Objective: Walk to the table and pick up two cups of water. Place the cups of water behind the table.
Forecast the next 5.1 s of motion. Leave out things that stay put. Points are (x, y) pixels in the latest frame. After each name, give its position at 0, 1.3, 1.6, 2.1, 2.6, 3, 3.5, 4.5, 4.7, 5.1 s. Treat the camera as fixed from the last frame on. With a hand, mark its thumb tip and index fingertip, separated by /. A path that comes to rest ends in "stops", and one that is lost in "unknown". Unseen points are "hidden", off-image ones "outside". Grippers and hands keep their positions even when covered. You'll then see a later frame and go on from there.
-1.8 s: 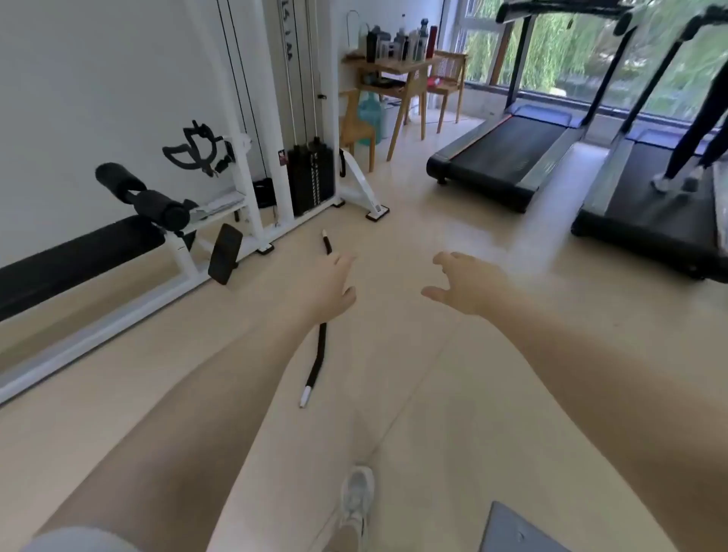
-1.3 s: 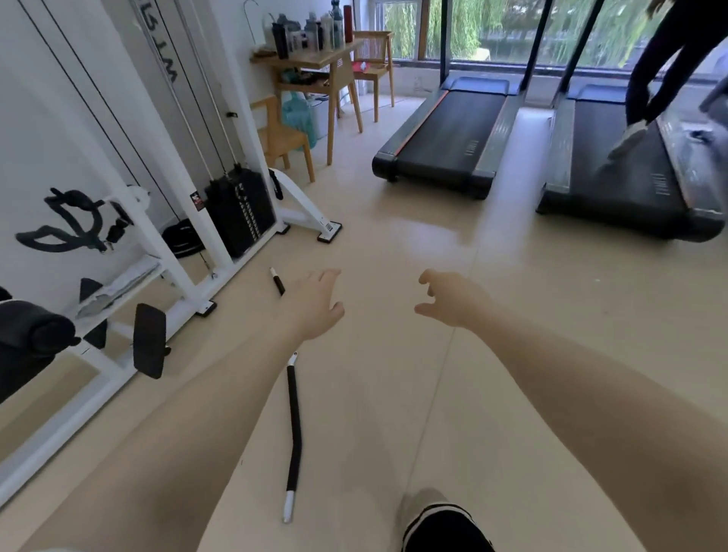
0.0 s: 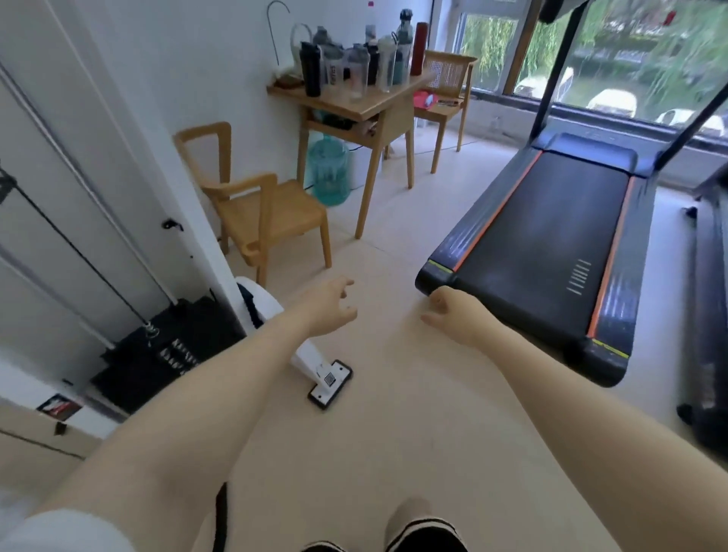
smoky square DODGE bottle: (404, 32) (404, 32) (404, 32) (404, 32) (404, 32) (405, 32) (403, 33) outside outside outside
red thermos: (420, 48) (420, 48) (420, 48) (420, 48) (420, 48) (419, 46) (422, 42) outside outside outside
left hand: (356, 306)/(353, 277) (391, 75)/(389, 72) (410, 58)/(409, 53) (422, 5)/outside (422, 8)/(421, 1) (415, 17)/(402, 10) (413, 18)/(402, 10) outside outside outside
right hand: (421, 313)/(430, 295) (412, 81)/(415, 85) (427, 64)/(428, 66) (435, 19)/(433, 20) (428, 4)/(426, 3) (427, 30)/(414, 25) (430, 27)/(419, 24) outside outside outside

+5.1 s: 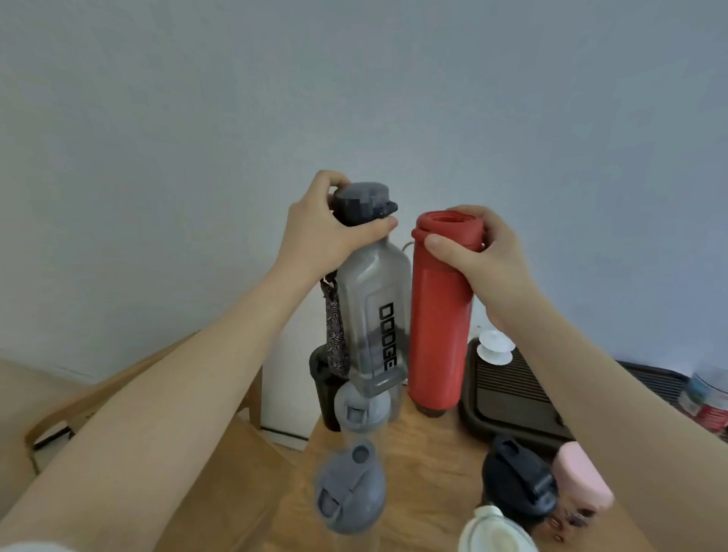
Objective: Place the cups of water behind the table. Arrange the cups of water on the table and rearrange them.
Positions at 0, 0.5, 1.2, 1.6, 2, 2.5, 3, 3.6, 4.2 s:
smoky square DODGE bottle: (372, 296) (322, 243) (329, 317) (338, 325) (349, 324) (344, 335) stops
red thermos: (441, 310) (369, 256) (364, 288) (368, 318) (381, 334) (378, 340) stops
large black shaker: (328, 385) (328, 385) (328, 385) (328, 385) (328, 385) (328, 385) (331, 377) (299, 430) (290, 449)
small light blue bottle: (382, 369) (382, 369) (382, 369) (382, 369) (382, 369) (382, 369) (400, 367) (412, 456) (421, 457)
left hand: (395, 222)/(357, 191) (336, 188)/(315, 164) (339, 295)/(331, 269) (340, 316)/(337, 289) (346, 319)/(345, 289) (322, 339)/(323, 319) (332, 391)/(336, 343) (302, 450)/(298, 397) (349, 532)/(362, 430)
right hand: (423, 240)/(442, 214) (349, 209)/(377, 185) (351, 255)/(379, 242) (351, 302)/(372, 290) (362, 326)/(384, 310) (379, 345)/(390, 333) (391, 381)/(413, 349) (423, 468)/(423, 421) (353, 399)/(359, 359)

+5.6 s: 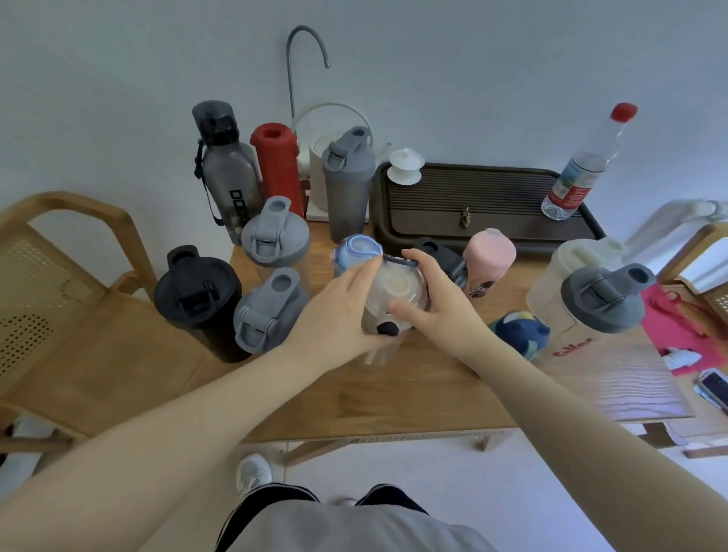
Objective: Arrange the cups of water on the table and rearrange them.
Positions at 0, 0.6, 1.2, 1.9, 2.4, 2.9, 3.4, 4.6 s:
smoky square DODGE bottle: (231, 173) (231, 173) (231, 173) (231, 173) (231, 173) (241, 172) (242, 171) (240, 153)
red thermos: (279, 168) (279, 168) (279, 168) (279, 168) (268, 178) (269, 185) (271, 187) (302, 182)
clear shaker with gray lid: (276, 241) (276, 241) (274, 246) (294, 257) stops
clear SUP bottle with white lid: (390, 307) (383, 334) (375, 335) stops
left hand: (401, 329)/(381, 250) (342, 351)/(355, 281) (240, 255)/(253, 218) (182, 305)/(242, 257) (219, 174)/(195, 127) (238, 172)/(233, 145) (241, 177)/(233, 132) (298, 179)/(317, 129)
right hand: (380, 303)/(395, 250) (369, 350)/(379, 278) (264, 250)/(261, 198) (243, 252)/(274, 211) (264, 151)/(273, 112) (261, 173)/(269, 138) (274, 185)/(272, 127) (331, 177)/(334, 134)

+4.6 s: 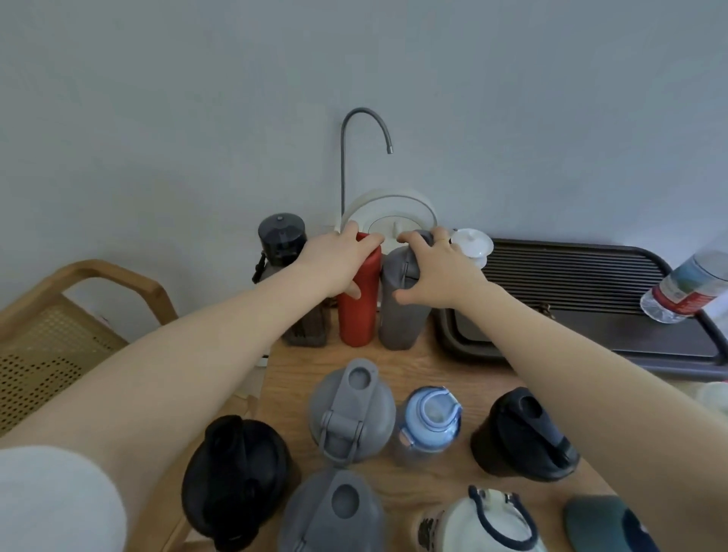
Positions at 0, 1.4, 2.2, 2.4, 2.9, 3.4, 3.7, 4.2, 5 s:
red thermos: (358, 296) (354, 266) stops
large black shaker: (239, 478) (239, 478) (239, 478) (239, 478) (239, 478) (239, 478) (243, 487) (248, 477) (385, 442)
small light blue bottle: (428, 423) (428, 423) (428, 423) (428, 423) (428, 423) (428, 423) (404, 433) (389, 448) (384, 518)
clear shaker with gray lid: (351, 413) (331, 390) (266, 347) (258, 345) (272, 340) (275, 331) stops
clear shaker with gray lid: (332, 514) (311, 540) (312, 379) (315, 368) (331, 358) (345, 331) stops
smoky gray shaker: (404, 296) (414, 272) stops
left hand: (354, 291)/(378, 231) (326, 418)/(371, 329) (277, 369)/(285, 278) (267, 378)/(266, 276) (278, 370)/(273, 289) (248, 367)/(235, 288) outside/(280, 409) (250, 532)/(284, 432) (397, 465)/(434, 351)
right hand: (396, 294)/(399, 236) outside/(306, 467) (304, 405)/(300, 326) (306, 385)/(302, 316) (307, 382)/(350, 289) (313, 370)/(365, 272) (350, 418)/(379, 364) (363, 485)/(377, 420) (519, 409)/(499, 377)

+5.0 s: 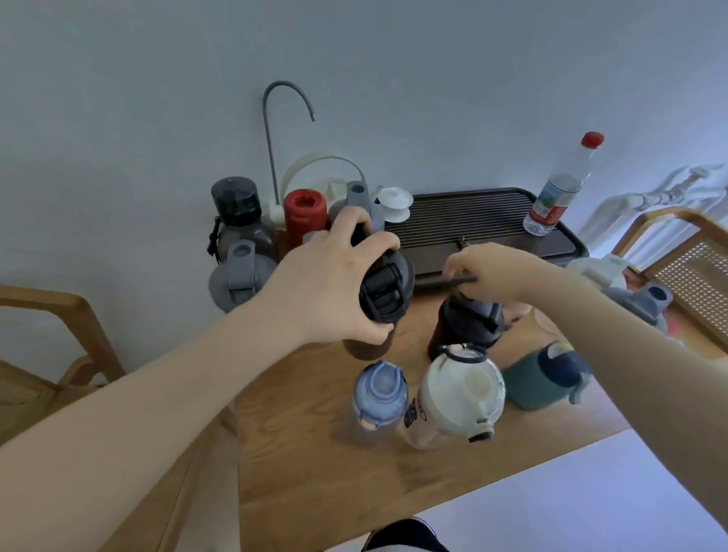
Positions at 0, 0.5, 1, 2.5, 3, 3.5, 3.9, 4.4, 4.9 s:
large black shaker: (379, 296) (395, 286) (385, 282) (376, 273) stops
small black shaker: (466, 324) (462, 327) (436, 303) (428, 299) stops
clear shaker with gray lid: (637, 310) (637, 310) (637, 310) (663, 285) (594, 235) (551, 220) (540, 203) (306, 256) (229, 362)
white frosted shaker: (591, 279) (591, 279) (591, 279) (591, 279) (591, 279) (588, 292) (649, 206) (431, 245) (303, 363)
left hand: (387, 327)/(396, 241) (405, 308)/(413, 248) (395, 298)/(381, 224) (669, 326)/(666, 247) (658, 265)/(631, 181) (605, 251)/(560, 175) (603, 235)/(541, 150) (367, 295)/(256, 166) (245, 397)/(190, 322)
right hand: (459, 290)/(441, 276) (439, 299)/(435, 282) (418, 280)/(423, 256) (677, 302)/outside (651, 253)/(660, 241) (574, 291)/(611, 253) (643, 213)/(693, 139) (435, 283)/(433, 135) (300, 396)/(278, 295)

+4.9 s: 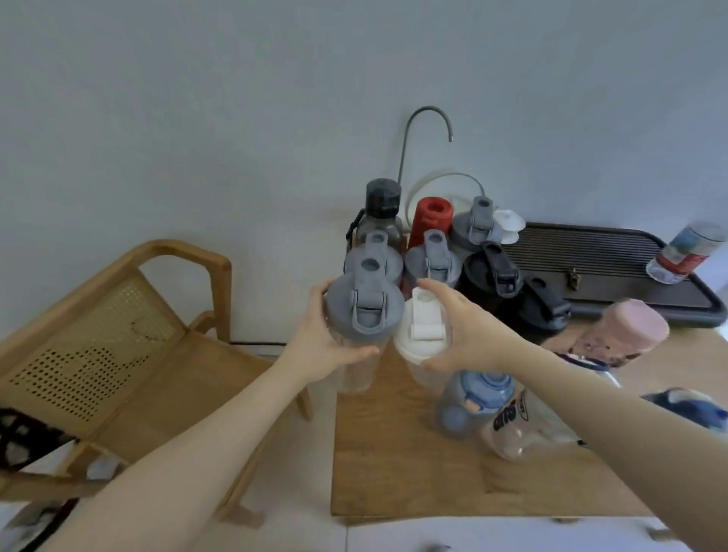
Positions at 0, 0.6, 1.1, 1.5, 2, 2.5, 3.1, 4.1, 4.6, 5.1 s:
small light blue bottle: (473, 401) (473, 401) (473, 401) (473, 401) (473, 401) (473, 401) (503, 395) (538, 364) stops
clear SUP bottle with white lid: (540, 415) (540, 415) (540, 415) (540, 415) (540, 415) (570, 408) (516, 430) (408, 400) (335, 373) (329, 352)
clear shaker with gray lid: (362, 322) (384, 327) (387, 322) (388, 319) (386, 318) (386, 318) (386, 318) (386, 318) (386, 318) (377, 322)
white frosted shaker: (425, 336) (439, 339) (436, 335) (437, 335) (450, 327) (450, 327) (450, 327) (442, 340) (467, 350) (476, 340)
left hand: (375, 351)/(343, 282) (396, 362)/(369, 284) (378, 356)/(397, 309) (381, 355)/(400, 304) (480, 413)/(495, 360) (577, 440)/(569, 351) (586, 465)/(522, 365) (453, 431)/(405, 342) (358, 397)/(319, 324) (350, 369)/(312, 303)
right hand: (421, 362)/(414, 275) (439, 359)/(448, 292) (425, 345)/(448, 298) (426, 340)/(452, 288) (524, 327)/(515, 307) (571, 409)/(554, 364) (504, 381)/(484, 351) (426, 350)/(445, 288) (445, 354)/(472, 300) (362, 338)/(387, 283)

